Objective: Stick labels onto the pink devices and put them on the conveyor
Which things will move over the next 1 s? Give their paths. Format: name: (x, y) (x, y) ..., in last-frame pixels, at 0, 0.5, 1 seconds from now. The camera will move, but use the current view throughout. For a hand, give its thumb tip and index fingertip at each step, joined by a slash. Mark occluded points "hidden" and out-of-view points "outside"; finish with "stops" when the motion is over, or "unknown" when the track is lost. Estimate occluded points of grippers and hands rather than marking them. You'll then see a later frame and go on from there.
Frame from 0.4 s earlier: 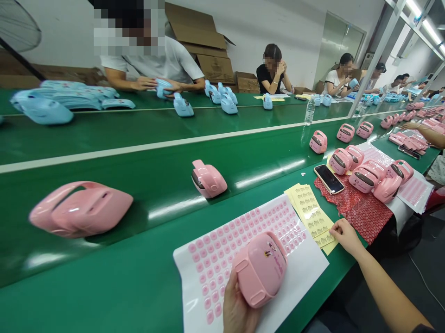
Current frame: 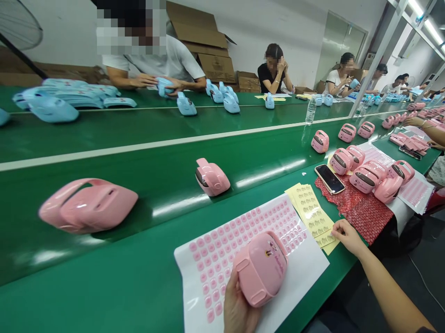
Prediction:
right hand: (331, 231)/(334, 234) (329, 233)/(332, 236) (328, 241)/(331, 242)

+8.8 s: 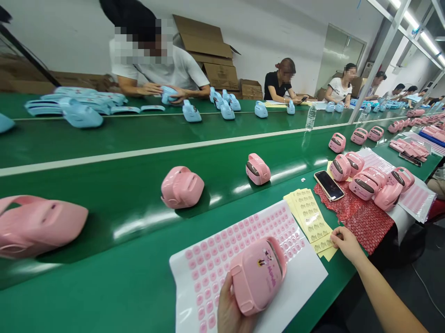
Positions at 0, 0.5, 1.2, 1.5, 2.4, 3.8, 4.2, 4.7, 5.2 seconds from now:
pink device with handle: (257, 275) (255, 271) (253, 277) (253, 275) (229, 279) (210, 279) (210, 280) (200, 298) (225, 308)
left hand: (239, 269)/(246, 252) (236, 264)/(235, 248) (238, 270)/(230, 257) (238, 268)/(231, 257) (203, 270)/(212, 253) (179, 307)/(209, 269) (184, 306)/(215, 266) outside/(211, 273) outside/(208, 282)
right hand: (330, 236)/(333, 238) (306, 244)/(310, 245) (258, 273)/(266, 271) (258, 266)/(265, 266) (328, 236)/(329, 240) (231, 272)/(234, 278) (232, 273)/(233, 278) (243, 224)/(245, 224) (218, 281)/(226, 279)

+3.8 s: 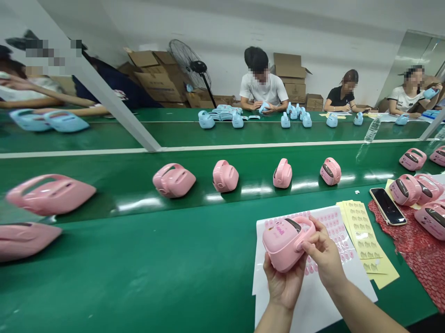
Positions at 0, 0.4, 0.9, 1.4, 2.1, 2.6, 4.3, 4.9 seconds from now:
pink device with handle: (286, 241) (285, 243) (273, 254) (298, 268) (307, 267) (305, 265) (338, 166) (338, 166)
pink device with handle: (330, 172) (330, 172) (330, 172) (330, 172) (330, 172) (330, 172) (360, 180) (336, 261)
left hand: (267, 251)/(287, 233) (270, 252)/(290, 234) (250, 261)/(283, 239) (297, 296)/(285, 243) (297, 293)/(296, 247) (300, 293)/(295, 246) unknown
right hand: (301, 243)/(301, 250) (300, 244)/(300, 249) (303, 212)/(305, 212) (298, 244)/(300, 246) (304, 260)/(304, 264) (306, 270)/(301, 242) (373, 181)/(369, 185) (367, 255)/(359, 253)

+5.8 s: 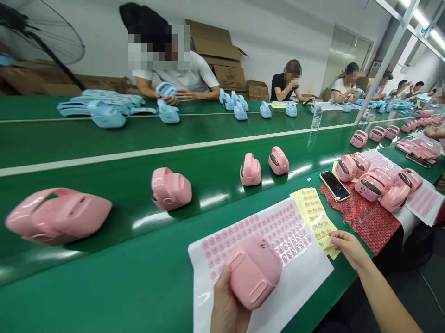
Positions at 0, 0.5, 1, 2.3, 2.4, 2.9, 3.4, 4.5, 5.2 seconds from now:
pink device with handle: (254, 271) (259, 271) (256, 273) (242, 269) (242, 271) (222, 301) (190, 316) (192, 285) (191, 290)
left hand: (233, 256)/(242, 244) (249, 254)/(243, 246) (245, 256)/(241, 248) (246, 266)/(226, 252) (249, 270)/(224, 253) (223, 307)/(210, 270) (166, 315)/(193, 282) (181, 285)/(211, 252) (187, 288)/(213, 254)
right hand: (329, 238)/(330, 239) (268, 251)/(277, 249) (266, 255)/(276, 255) (259, 246)/(261, 252) (259, 247)/(261, 253) (268, 219)/(265, 212) (258, 223)/(252, 216) (227, 257)/(230, 242) (230, 265)/(223, 250)

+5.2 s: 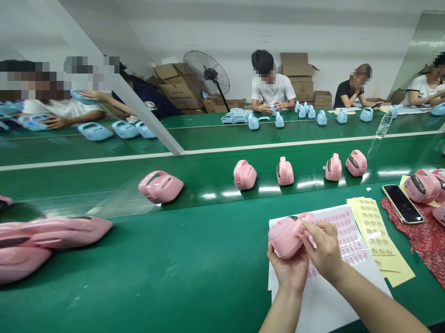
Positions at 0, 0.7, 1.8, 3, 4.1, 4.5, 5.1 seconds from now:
pink device with handle: (290, 236) (283, 252) (308, 259) (315, 264) (329, 163) stops
pink device with handle: (333, 168) (333, 168) (333, 168) (333, 168) (342, 155) (359, 164) (361, 249)
left hand: (276, 238)/(289, 222) (268, 255)/(274, 238) (310, 281)/(298, 242) (314, 278)/(302, 233) (319, 230)/(321, 227) (323, 231)/(323, 227) (330, 261)/(327, 230)
right hand: (304, 233)/(302, 220) (313, 215)/(308, 206) (310, 249)/(308, 236) (309, 223)/(307, 212) (331, 151)/(338, 142) (366, 162)/(376, 148) (366, 239)/(365, 225)

